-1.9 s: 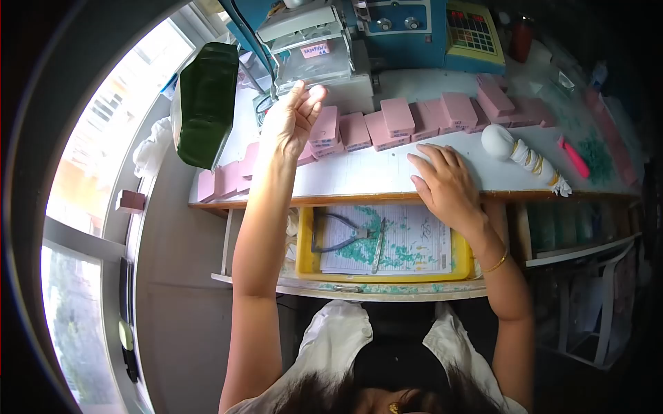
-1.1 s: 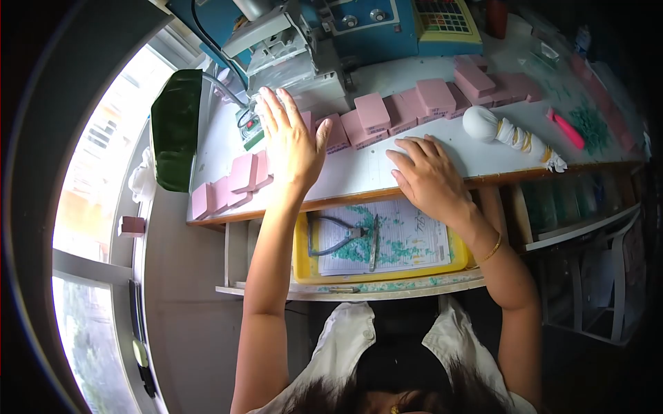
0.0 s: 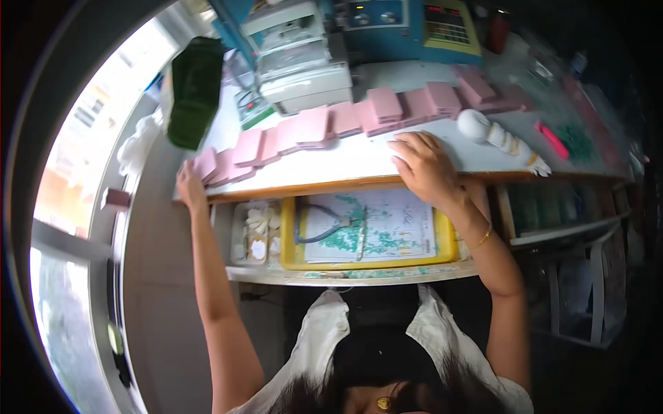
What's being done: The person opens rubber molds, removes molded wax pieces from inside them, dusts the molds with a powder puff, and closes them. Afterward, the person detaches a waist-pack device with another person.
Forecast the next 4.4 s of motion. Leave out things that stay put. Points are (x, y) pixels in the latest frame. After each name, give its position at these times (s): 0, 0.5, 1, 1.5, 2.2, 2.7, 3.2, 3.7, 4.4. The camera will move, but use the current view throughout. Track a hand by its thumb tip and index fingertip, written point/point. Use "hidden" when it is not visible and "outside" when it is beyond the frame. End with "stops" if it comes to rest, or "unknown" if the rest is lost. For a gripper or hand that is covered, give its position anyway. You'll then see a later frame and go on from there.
pink rubber mold bottom half: (521, 100) (524, 97) (393, 163) (389, 169) (370, 172) (350, 178) (338, 203) (334, 196) (352, 183)
pink rubber mold top half: (521, 96) (525, 94) (396, 155) (392, 155) (440, 139) stops
green wax piece: hidden hidden hidden hidden (373, 173) (359, 178) (349, 205) (364, 185) (360, 196)
left hand: (186, 160)/(193, 159) (183, 164)/(188, 160) (392, 187)/(392, 150) (367, 195)/(385, 176) (364, 175)/(380, 195) (348, 190)/(371, 150) (327, 159)/(363, 183) (340, 181)/(364, 170) (351, 185)/(357, 183)
right hand: (400, 157)/(396, 143) (525, 101)/(530, 96) (400, 142)/(408, 130) (395, 161)/(399, 156) (386, 194)/(380, 146) (388, 184)/(382, 175) (361, 211)/(368, 208) (374, 188)/(380, 200) (374, 192)/(373, 199)

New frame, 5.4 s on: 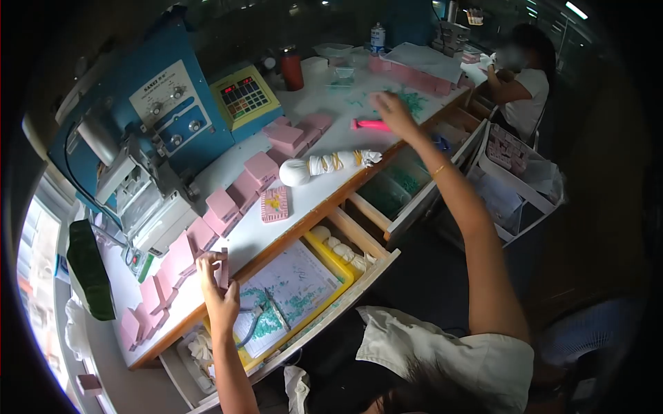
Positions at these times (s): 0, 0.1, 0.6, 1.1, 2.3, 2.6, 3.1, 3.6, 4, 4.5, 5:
white cloth powder puff: (321, 166) (312, 168) (376, 197) (309, 278) (298, 248) (303, 214) (434, 172) (374, 204) (292, 219) (314, 178) (314, 178)
pink rubber mold bottom half: (223, 269) (236, 260) (272, 290) (266, 286) (235, 249) (237, 248) (237, 248) (237, 248) (237, 248) (240, 251) (243, 254)
pink rubber mold top half: (275, 204) (275, 204) (275, 204) (275, 204) (275, 204) (278, 220) (285, 253) (243, 267) (215, 289) (227, 269) (238, 251)
left hand: (232, 283)/(222, 255) (245, 276)/(239, 247) (248, 272)/(277, 270) (249, 274)/(266, 268) (226, 234)/(227, 226) (294, 225)/(276, 195) (261, 232)/(295, 228) (211, 252)/(243, 240) (183, 273)/(208, 269) (257, 261)/(251, 233) (203, 243)/(204, 237)
right hand: (372, 99)/(371, 97) (331, 169)/(330, 149) (314, 231)/(315, 215) (324, 278)/(314, 264) (320, 266)/(302, 223) (319, 237)/(313, 194) (416, 207)/(388, 204) (361, 260)/(348, 206) (304, 234)/(282, 207) (242, 214)/(230, 203) (247, 241)/(233, 226)

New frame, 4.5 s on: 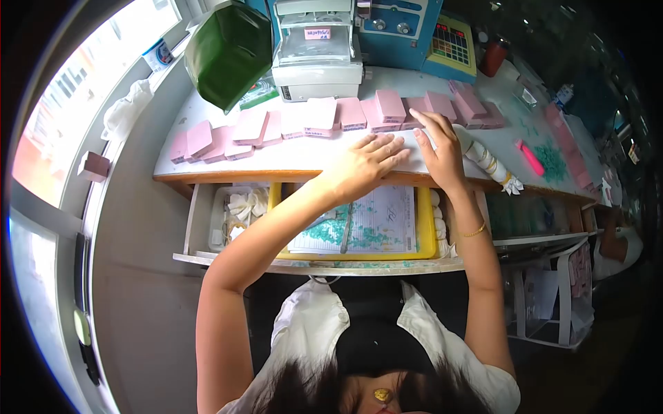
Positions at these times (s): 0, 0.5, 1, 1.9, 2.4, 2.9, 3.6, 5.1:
clear plastic tray: (315, 49) (315, 49) (312, 89) (152, 213) (371, 198) (379, 172) (320, 48) (313, 50)
pink rubber mold with blue writing: (317, 33) (317, 33) (315, 51) (164, 153) stops
pink rubber mold bottom half: (384, 154) (385, 159) (405, 159) (401, 156) (383, 164) (383, 140) (319, 35) hidden
pink rubber mold top half: (365, 159) (385, 153) (402, 154) (399, 151) (383, 158) (385, 134) (320, 31) hidden
pink rubber mold bottom half: hidden hidden hidden hidden (495, 116) (495, 116) (495, 116) (394, 160)
pink rubber mold top half: hidden hidden hidden hidden (495, 112) (495, 112) (495, 112) (393, 154)
row of pink rubber molds: (350, 113) (350, 113) (350, 113) (350, 113) (350, 113) (350, 113) (350, 113) (323, 119)
left hand: (390, 175)/(407, 150) (365, 120)/(364, 116) (267, 111)/(286, 119) (131, 239)/(144, 251) (351, 236)/(366, 228) (342, 209)/(366, 211) (290, 57)/(305, 63) (175, 120)/(171, 121)
right hand: (420, 129)/(417, 111) (401, 152)/(400, 130) (406, 170)/(409, 142) (408, 166)/(404, 138) (385, 183)/(397, 153) (417, 160)/(418, 123) (394, 165)/(399, 145) (401, 172)/(412, 156)

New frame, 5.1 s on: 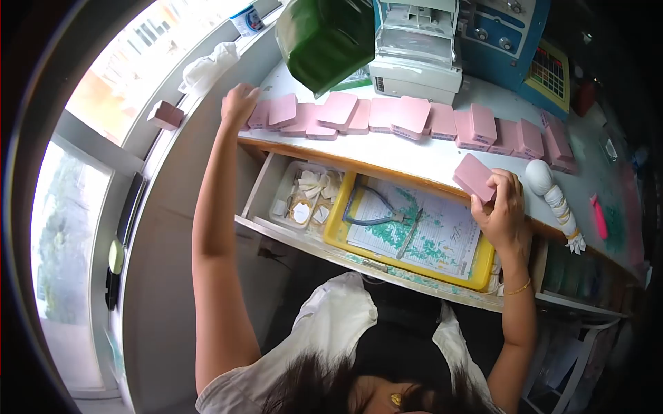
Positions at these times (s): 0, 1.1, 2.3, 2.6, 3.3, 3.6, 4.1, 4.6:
pink rubber mold with blue writing: (246, 117) (281, 116) stops
pink rubber mold bottom half: (474, 181) (481, 181) (467, 190) (459, 180) (439, 180) (422, 198) (422, 206) (420, 186)
pink rubber mold top half: (476, 175) (486, 173) (497, 161) (492, 173) stops
green wax piece: hidden hidden (465, 189) (456, 181) (441, 183) (423, 200) (423, 209) (448, 197)
row of pink rubber molds: (412, 118) (440, 122) stops
left hand: (260, 86)/(255, 87) (395, 138)/(379, 95) (449, 183)/(452, 222) (445, 188)/(450, 204) (435, 190)/(459, 159) (421, 155)/(452, 179) (419, 158)/(438, 193) (434, 197)/(455, 182)
right hand: (478, 196)/(493, 183) (487, 175)/(499, 165) (512, 156)/(511, 150) (496, 174)/(509, 155) (463, 198)/(463, 186) (443, 205)/(448, 203) (433, 213)/(437, 215) (461, 206)/(460, 196)

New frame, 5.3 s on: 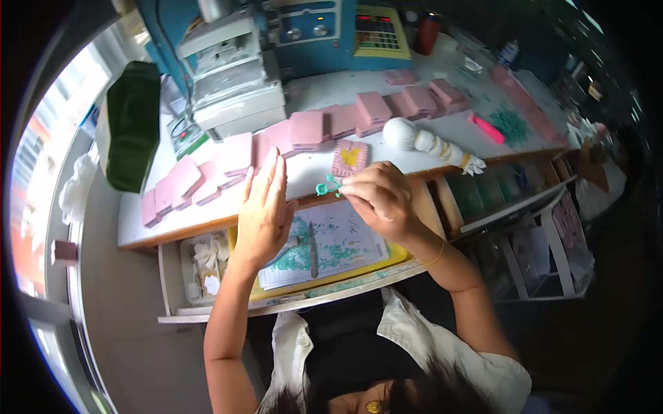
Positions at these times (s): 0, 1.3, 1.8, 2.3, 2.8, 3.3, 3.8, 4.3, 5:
white cloth powder puff: (426, 142) (347, 239) (369, 208) (435, 203) (363, 236) (370, 220) (396, 169) (359, 165) (425, 132)
pink rubber mold bottom half: hidden (311, 240) (292, 198) (281, 183) (281, 183) (281, 183) (284, 181) (323, 176) (289, 208)
pink rubber mold top half: (351, 158) (351, 158) (351, 158) (337, 188) (319, 227) (330, 173) stops
left hand: (292, 199)/(286, 161) (302, 209)/(326, 220) (292, 181)/(301, 174) (376, 175)/(376, 165) (301, 188)/(334, 192) (334, 159)/(321, 135) (290, 202)/(266, 167) (343, 187)/(323, 164) (300, 200)/(312, 189)
right hand: (349, 191)/(351, 187) (369, 245)/(372, 222) (379, 236)/(386, 217) (423, 233)/(417, 204) (383, 247)/(391, 228) (385, 246)/(391, 231) (409, 201)/(416, 156) (394, 181)/(375, 146) (347, 191)/(348, 183)

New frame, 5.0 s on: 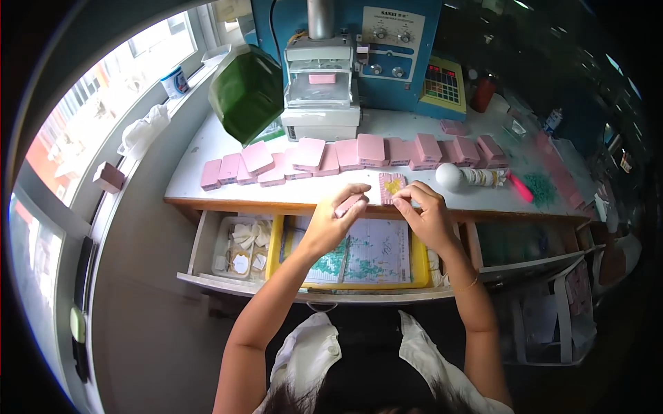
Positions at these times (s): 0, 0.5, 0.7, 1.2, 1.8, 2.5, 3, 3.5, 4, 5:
clear plastic tray: (320, 92) (320, 92) (320, 92) (320, 92) (320, 92) (320, 92) (307, 135) (170, 207) (296, 234) (320, 125)
pink rubber mold bottom half: (322, 81) (322, 81) (322, 81) (322, 81) (322, 81) (322, 81) (310, 99) (176, 180) (196, 169) hidden
pink rubber mold top half: (322, 77) (322, 77) (322, 77) (322, 77) (322, 77) (322, 77) (310, 94) (175, 176) (196, 166) hidden
pink rubber mold bottom half: (349, 204) (346, 222) (344, 206) (353, 187) (363, 164) (385, 186) (391, 188) (388, 189) (387, 189) (324, 97)
pink rubber mold top half: (392, 188) (392, 188) (392, 188) (392, 213) (378, 198) (387, 179) (389, 182) (385, 183) (386, 181) (325, 92)
left hand: (359, 201)/(370, 196) (343, 203)/(351, 212) (342, 202)/(347, 195) (386, 251)/(397, 237) (359, 170)/(358, 155) (352, 140)/(353, 142) (263, 156)/(280, 168) (144, 225)/(151, 238) (264, 259)/(282, 263) (282, 146)/(302, 153)
right hand: (397, 204)/(399, 199) (357, 229)/(365, 232) (376, 241)/(386, 241) (412, 217)/(412, 206) (392, 201)/(393, 193) (394, 195)/(399, 179) (406, 196)/(405, 185) (391, 201)/(399, 178) (389, 203)/(397, 181) (396, 196)/(399, 182)

